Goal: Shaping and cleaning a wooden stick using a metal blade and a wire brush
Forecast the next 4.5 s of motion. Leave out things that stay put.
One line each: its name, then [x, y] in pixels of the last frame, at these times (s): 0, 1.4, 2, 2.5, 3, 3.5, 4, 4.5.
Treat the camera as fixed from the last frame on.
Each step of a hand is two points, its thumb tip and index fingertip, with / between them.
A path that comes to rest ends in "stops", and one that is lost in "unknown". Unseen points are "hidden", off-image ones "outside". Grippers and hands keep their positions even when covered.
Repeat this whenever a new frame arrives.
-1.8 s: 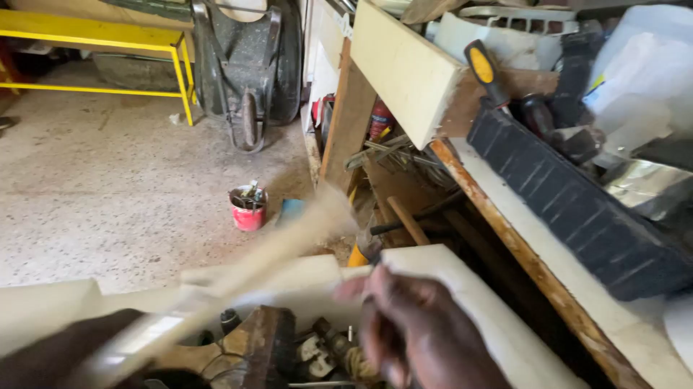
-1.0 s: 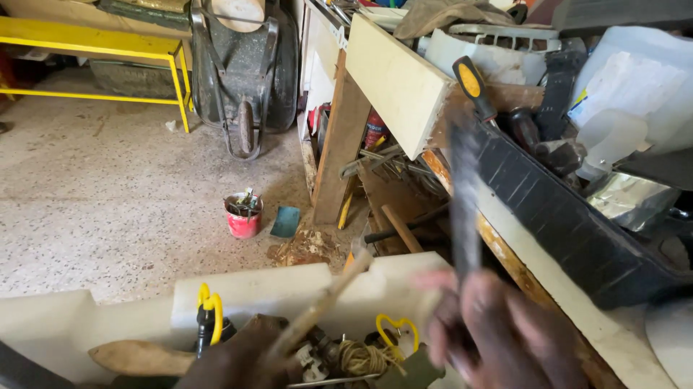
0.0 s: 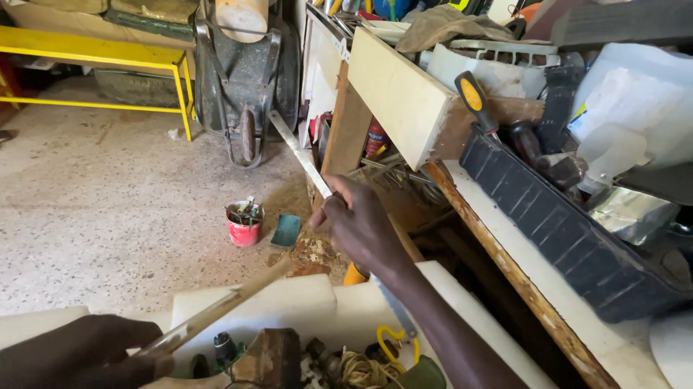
pale translucent stick: [195, 323] [174, 325] [205, 299] [210, 301] [203, 299] [193, 312] [164, 300] [149, 305]
metal hacksaw blade: [325, 192] [248, 287] [221, 297] [217, 293] [203, 281] [196, 288] [180, 292] [168, 291]
left hand: [177, 355]/[135, 381] [192, 338]/[180, 321] [197, 326]/[199, 308] [207, 348]/[203, 304] [207, 312]/[206, 308] [205, 340]/[202, 293] [165, 311]/[152, 317] [170, 355]/[152, 317]
right hand: [327, 204]/[318, 171] [273, 309]/[247, 282] [255, 343]/[235, 315] [257, 335]/[228, 306] [241, 312]/[241, 307] [243, 315]/[207, 279] [254, 316]/[262, 310] [219, 332]/[196, 300]

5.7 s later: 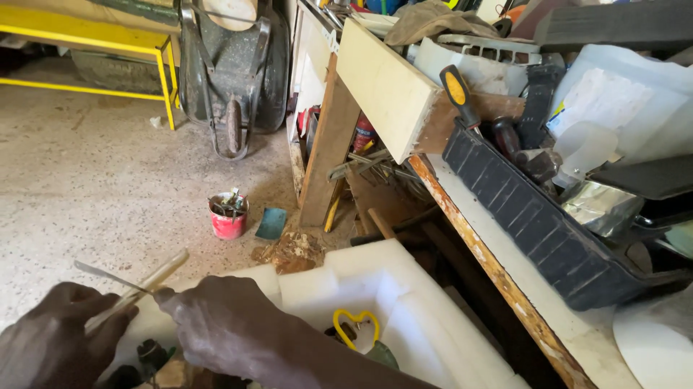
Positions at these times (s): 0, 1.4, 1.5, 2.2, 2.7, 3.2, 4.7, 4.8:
pale translucent stick: [125, 303] [141, 294] [145, 292] [158, 308] [162, 305] [165, 305] stops
metal hacksaw blade: [141, 289] [201, 285] [197, 286] [179, 303] [173, 295] [175, 299] [185, 293] [179, 288]
left hand: [129, 313]/[127, 303] [144, 309]/[139, 294] [148, 306]/[145, 301] [157, 319]/[152, 314] [166, 310]/[153, 332] [171, 311]/[162, 320] stops
right hand: [193, 318]/[158, 294] [225, 297]/[187, 284] [214, 294]/[182, 279] [215, 320]/[194, 323] [222, 318]/[210, 322] [220, 318]/[188, 310] [228, 320]/[196, 301] [214, 319]/[196, 308]

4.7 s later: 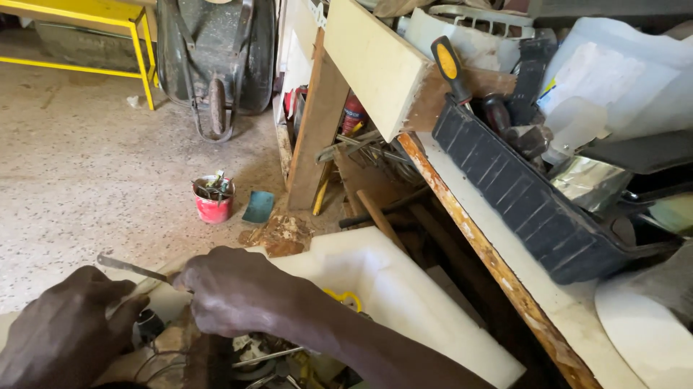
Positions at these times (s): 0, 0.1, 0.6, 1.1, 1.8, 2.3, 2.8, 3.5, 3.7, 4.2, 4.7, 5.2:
metal hacksaw blade: [162, 278] [156, 273] [169, 275] [169, 273] [146, 271] [139, 267] [202, 235] [166, 280] [155, 279] [140, 270] [154, 270] [149, 272]
left hand: [146, 295]/[141, 311] [150, 295]/[139, 307] [151, 297]/[144, 309] [153, 292]/[137, 318] [148, 295]/[137, 308] [148, 298]/[135, 303] [136, 298]/[126, 282] [137, 293]/[128, 307] [140, 288]/[132, 308] [146, 295]/[140, 299] [146, 290]/[131, 309] [147, 289]/[141, 298]
right hand: [209, 304]/[176, 286] [195, 304]/[175, 293] [215, 304]/[209, 305] [222, 298]/[206, 302] [197, 299]/[168, 291] [187, 298]/[187, 298] [202, 249]/[199, 250] [187, 288]/[152, 277] [194, 298]/[147, 275] [181, 290]/[177, 278] [199, 301]/[187, 295] [191, 295]/[178, 294]

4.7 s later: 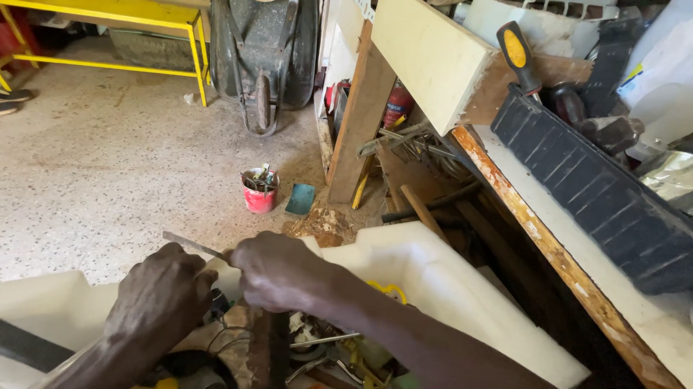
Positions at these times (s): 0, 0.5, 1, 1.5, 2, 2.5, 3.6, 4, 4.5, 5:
pale translucent stick: [214, 265] [215, 264] [213, 261] [170, 235] [212, 248] [213, 244] [209, 248] [212, 251] stops
metal hacksaw blade: [219, 255] [215, 257] [271, 216] [282, 216] [278, 233] [283, 225] [272, 238] [272, 242] stops
left hand: [211, 273]/[197, 289] [211, 272]/[205, 280] [205, 270]/[203, 284] [160, 236]/[162, 275] [194, 255]/[188, 304] [196, 262]/[171, 312] [200, 261]/[192, 266] [204, 264]/[182, 287] [205, 263]/[174, 299] [209, 265]/[178, 299]
right hand: [258, 286]/[246, 280] [252, 280]/[239, 279] [273, 229]/[271, 228] [292, 202]/[331, 224] [287, 222]/[340, 213] [292, 212]/[344, 207] [269, 243]/[267, 246] [272, 245]/[267, 250] [273, 247]/[268, 250] [277, 249]/[270, 252]

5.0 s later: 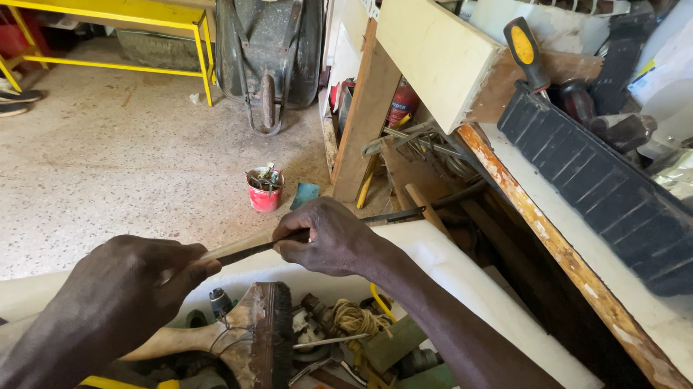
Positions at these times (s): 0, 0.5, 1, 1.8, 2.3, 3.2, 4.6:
pale translucent stick: [220, 252] [219, 254] [218, 262] [210, 252] [200, 250] [173, 205] [224, 201]
metal hacksaw blade: [276, 243] [275, 246] [273, 263] [274, 253] [291, 232] [211, 231] [195, 217]
left hand: [214, 264]/[182, 297] [211, 268]/[203, 283] [209, 273]/[205, 289] [205, 262]/[191, 292] [194, 257]/[163, 297] [167, 221]/[182, 252] [211, 261]/[217, 285]
right hand: [281, 248]/[274, 250] [280, 252]/[278, 255] [276, 270]/[279, 274] [281, 256]/[290, 268] [288, 238]/[299, 250] [230, 250]/[220, 236] [215, 257]/[222, 237]

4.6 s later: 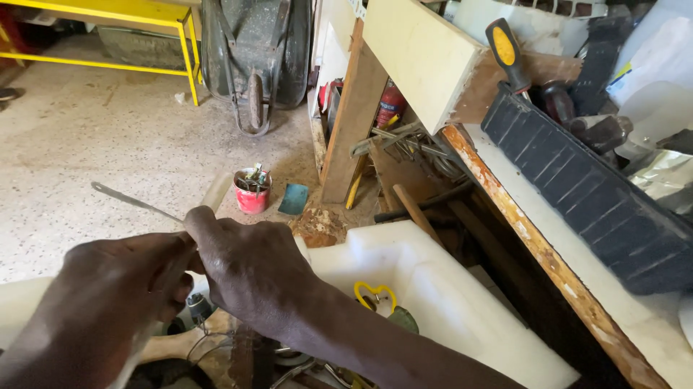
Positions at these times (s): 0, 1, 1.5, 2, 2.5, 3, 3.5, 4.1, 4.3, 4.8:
pale translucent stick: [208, 203] [183, 232] [144, 253] [159, 262] [143, 269] [138, 258] [120, 270] [85, 255] [87, 258] [69, 246]
metal hacksaw blade: [177, 219] [186, 218] [186, 227] [182, 220] [189, 222] [188, 221] [239, 212] [232, 279] [245, 279] [244, 262]
wide wooden-handled brush: [217, 340] [217, 340] [217, 340] [217, 340] [217, 340] [217, 340] [217, 340] [224, 341] [224, 341] [219, 315]
left hand: [194, 265]/[201, 290] [172, 281]/[201, 270] [144, 281]/[183, 256] [158, 289]/[192, 276] [147, 281]/[187, 262] [151, 283]/[180, 251] [138, 227]/[159, 243] [107, 212]/[128, 221] [112, 215]/[138, 224] [94, 203]/[115, 214]
right hand: [198, 261]/[204, 240] [219, 251]/[207, 239] [225, 251]/[212, 246] [224, 247]/[205, 238] [224, 247]/[208, 237] [222, 244]/[204, 230] [240, 222]/[238, 216] [225, 307]/[242, 284] [232, 320]/[259, 292] [251, 291]/[257, 288]

